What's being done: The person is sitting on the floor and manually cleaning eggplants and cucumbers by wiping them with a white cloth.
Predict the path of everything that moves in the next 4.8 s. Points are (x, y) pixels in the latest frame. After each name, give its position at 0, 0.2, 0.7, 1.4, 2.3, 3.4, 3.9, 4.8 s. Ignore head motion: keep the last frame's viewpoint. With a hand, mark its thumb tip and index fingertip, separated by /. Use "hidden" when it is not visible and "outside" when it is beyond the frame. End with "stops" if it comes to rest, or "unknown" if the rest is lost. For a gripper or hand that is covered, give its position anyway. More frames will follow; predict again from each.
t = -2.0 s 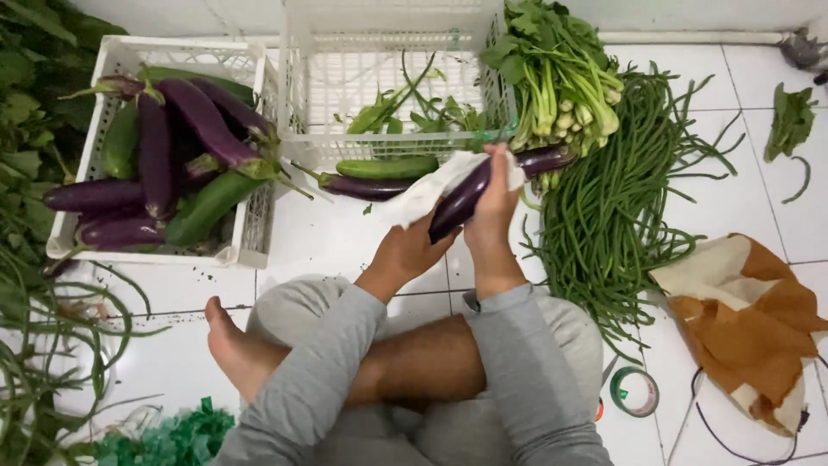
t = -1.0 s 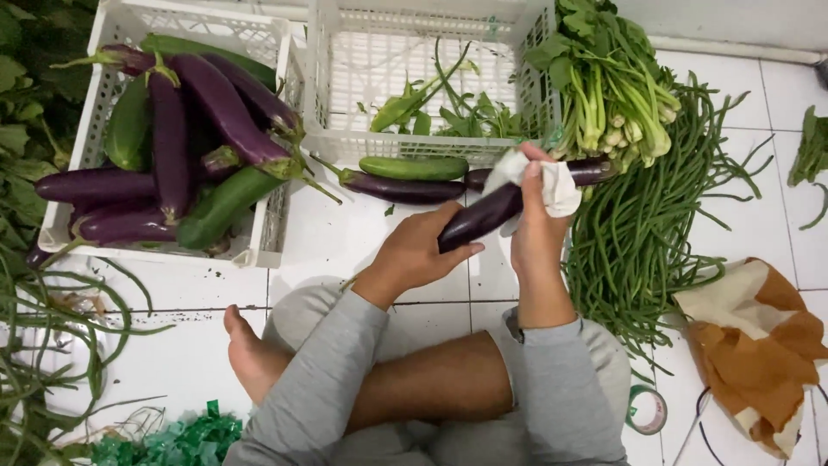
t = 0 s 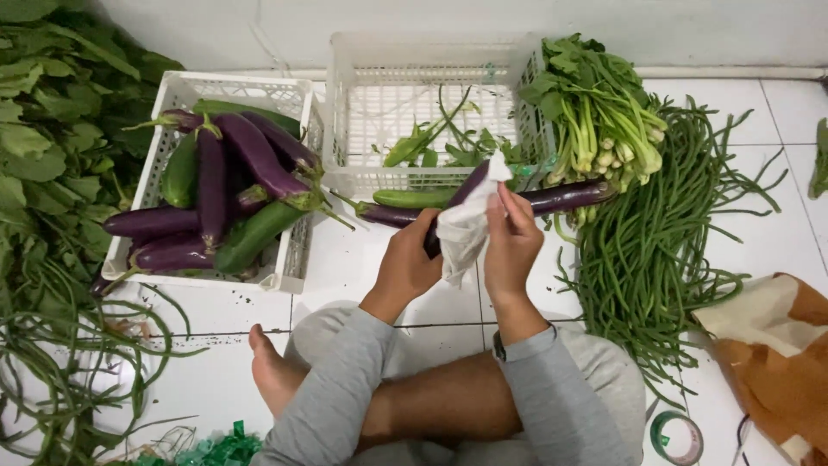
long purple eggplant: (446, 216) (460, 231) (462, 239) (453, 224) (398, 196) (475, 231) (444, 236) (447, 241)
white cloth: (468, 220) (512, 192) (488, 194) (451, 235) (460, 235) (444, 231) (459, 218) (484, 199)
left hand: (451, 249)/(446, 218) (460, 253)/(453, 223) (462, 262)/(457, 232) (459, 257)/(453, 221) (426, 216)/(410, 209) (453, 262)/(444, 253) (461, 247)/(455, 228) (462, 259)/(458, 235)
right hand: (484, 204)/(502, 184) (525, 197)/(524, 193) (495, 191)/(493, 181) (443, 223)/(461, 181) (482, 216)/(476, 211) (437, 246)/(446, 250) (482, 201)/(517, 181) (506, 193)/(501, 183)

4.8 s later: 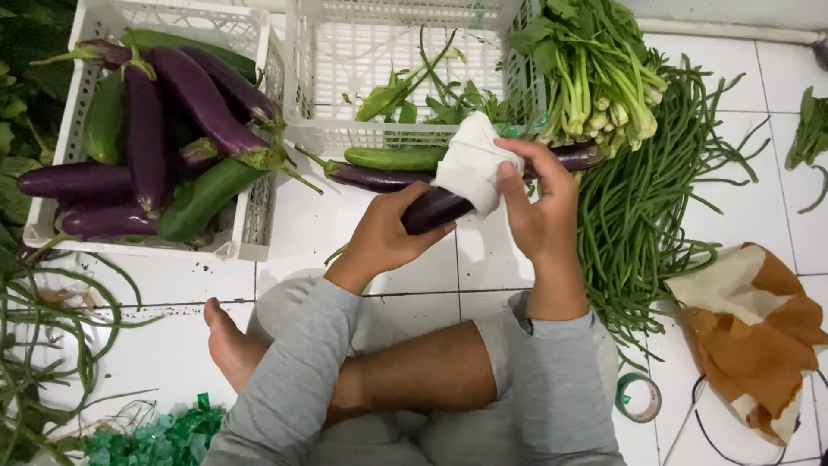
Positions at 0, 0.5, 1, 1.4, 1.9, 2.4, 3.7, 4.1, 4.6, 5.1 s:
long purple eggplant: (433, 210) (440, 222) (465, 229) (454, 232) (459, 230) (423, 179) (454, 199) (361, 148) (483, 223) (342, 145)
white cloth: (476, 164) (492, 197) (519, 192) (517, 195) (536, 192) (419, 212) (520, 176) (396, 210) (566, 180) (380, 188)
left hand: (449, 231)/(446, 203) (456, 243)/(451, 215) (472, 252)/(466, 211) (472, 252)/(469, 205) (464, 259)/(465, 208) (416, 187)/(430, 169) (456, 205)/(459, 176) (356, 157)/(359, 129) (485, 237)/(485, 203) (327, 158)/(356, 142)
right hand: (502, 159)/(496, 147) (572, 156)/(545, 134) (592, 164)/(564, 180) (616, 169)/(562, 166) (581, 155)/(543, 186) (410, 212)/(443, 146) (511, 192)/(502, 165) (399, 241)/(385, 212) (552, 177)/(524, 167) (390, 235)/(372, 209)

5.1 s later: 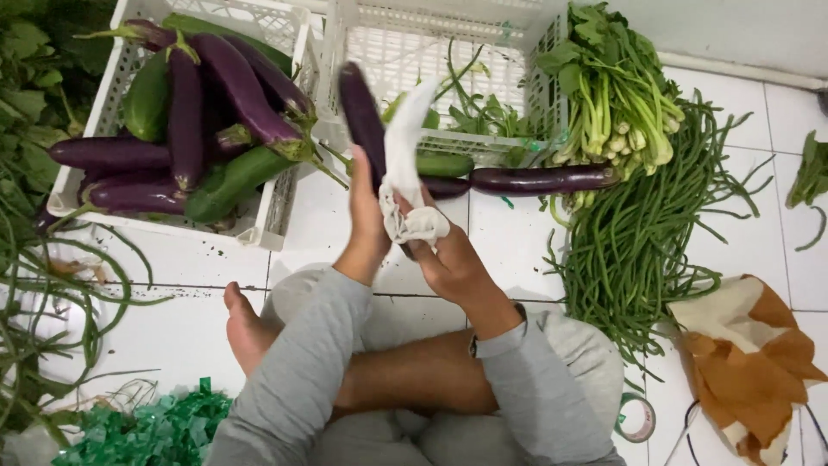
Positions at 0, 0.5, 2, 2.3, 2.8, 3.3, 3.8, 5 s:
long purple eggplant: (371, 145) (478, 193) (422, 149) (495, 200) (474, 168) (466, 172) (466, 179) outside
white cloth: (409, 188) (521, 208) (436, 204) (543, 185) (497, 181) (558, 187) (509, 200) outside
left hand: (357, 156)/(383, 143) (484, 204)/(484, 167) (417, 161)/(427, 145) (493, 228)/(491, 177) (478, 224)/(463, 158) (473, 208)/(455, 160) (464, 213)/(458, 174) outside
right hand: (415, 234)/(399, 208) (509, 215)/(505, 182) (427, 223)/(414, 205) (538, 165)/(528, 172) (493, 178)/(503, 142) (575, 178)/(566, 171) (469, 202)/(487, 176) outside

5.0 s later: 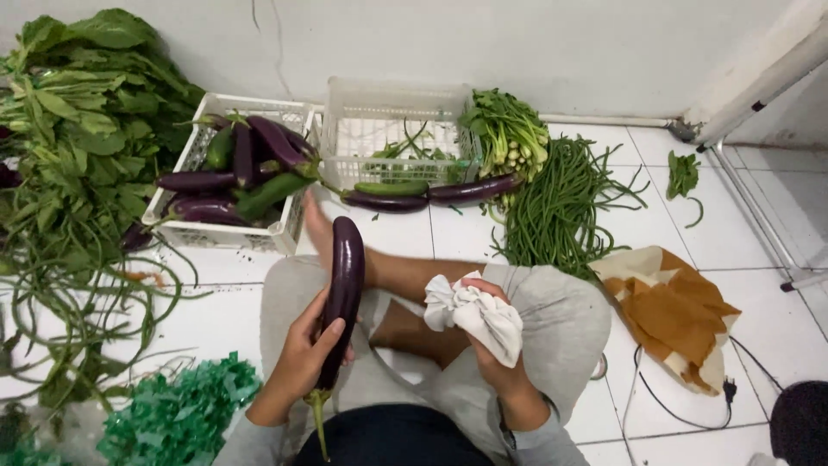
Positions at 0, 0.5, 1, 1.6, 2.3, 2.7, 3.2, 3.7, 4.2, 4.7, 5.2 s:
long purple eggplant: (342, 300) (391, 286) (430, 278) (387, 243) (425, 230) (423, 235) (358, 204) (403, 244) (203, 172) (174, 193) (189, 198)
white cloth: (476, 313) (504, 299) (471, 236) (428, 195) (454, 171) (464, 191) (372, 203) (394, 167) (431, 236) (432, 243) (427, 250)
left hand: (342, 321)/(340, 278) (395, 306)/(387, 263) (430, 274)/(433, 230) (361, 240)/(363, 208) (416, 219)/(416, 193) (414, 212)/(417, 192) (341, 179)/(341, 173) (400, 233)/(387, 199) (229, 180)/(179, 160) (203, 204)/(160, 186) (221, 198)/(177, 183)
right hand: (491, 318)/(509, 280) (505, 295)/(515, 255) (452, 231)/(473, 181) (433, 186)/(435, 162) (496, 177)/(474, 155) (463, 192)/(464, 166) (387, 206)/(369, 181) (380, 167)/(371, 166) (422, 250)/(411, 235) (429, 250)/(427, 235) (428, 253)/(429, 241)

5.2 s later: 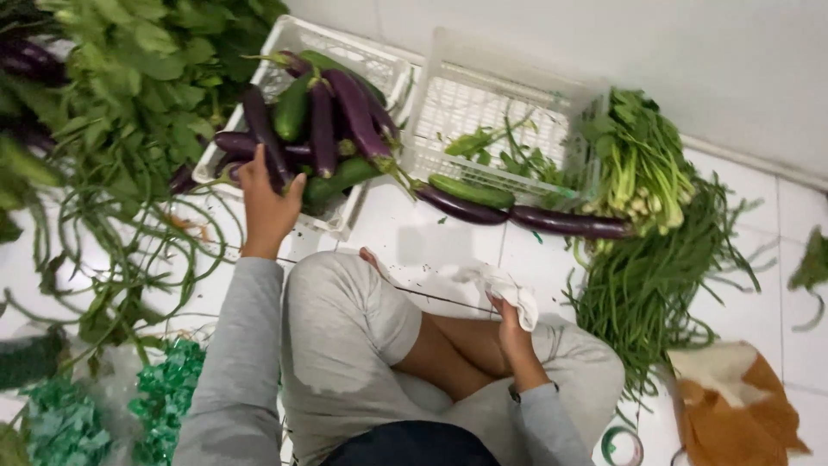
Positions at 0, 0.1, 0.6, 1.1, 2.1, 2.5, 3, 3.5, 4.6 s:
white cloth: (505, 290) (503, 290) (494, 284) (530, 276) (516, 286) (527, 278) (579, 296) (532, 284) (526, 299)
long purple eggplant: (462, 207) (462, 207) (462, 207) (462, 207) (457, 230) (480, 241) (559, 293) (555, 266) (507, 270)
left hand: (303, 180)/(259, 147) (297, 175)/(257, 146) (292, 180)/(278, 160) (458, 251)/(447, 215) (440, 241)/(447, 224) (452, 251)/(472, 228) (537, 320)/(544, 279) (524, 314)/(523, 264) (532, 313)/(515, 282)
right hand: (505, 298)/(509, 278) (505, 300)/(508, 281) (503, 296)/(503, 278) (539, 292)/(528, 281) (532, 289)/(522, 279) (527, 290)/(526, 280) (561, 297)/(574, 279) (513, 300)/(556, 253) (521, 296)/(524, 271)

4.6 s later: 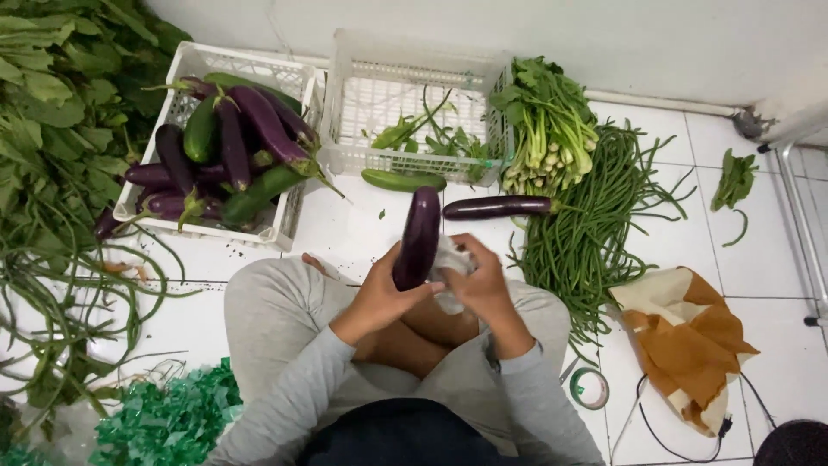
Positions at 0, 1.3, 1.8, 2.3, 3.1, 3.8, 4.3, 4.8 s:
white cloth: (452, 269) (454, 272) (441, 229) (433, 265) (418, 246) (412, 269) (508, 217) (382, 271)
long purple eggplant: (417, 246) (384, 225) (438, 280) (417, 238) (411, 260) (394, 241) (456, 273) (353, 218)
left hand: (446, 281)/(430, 256) (415, 261)/(401, 247) (448, 302)/(426, 288) (427, 254)/(418, 219) (396, 255)/(412, 238) (381, 246)/(394, 222) (458, 301)/(443, 270) (331, 222)/(338, 203)
right hand: (447, 267)/(444, 244) (468, 257)/(470, 257) (452, 243)/(454, 240) (420, 290)/(440, 254) (419, 272)/(415, 237) (413, 288)/(406, 274) (507, 223)/(485, 233) (388, 303)/(380, 272)

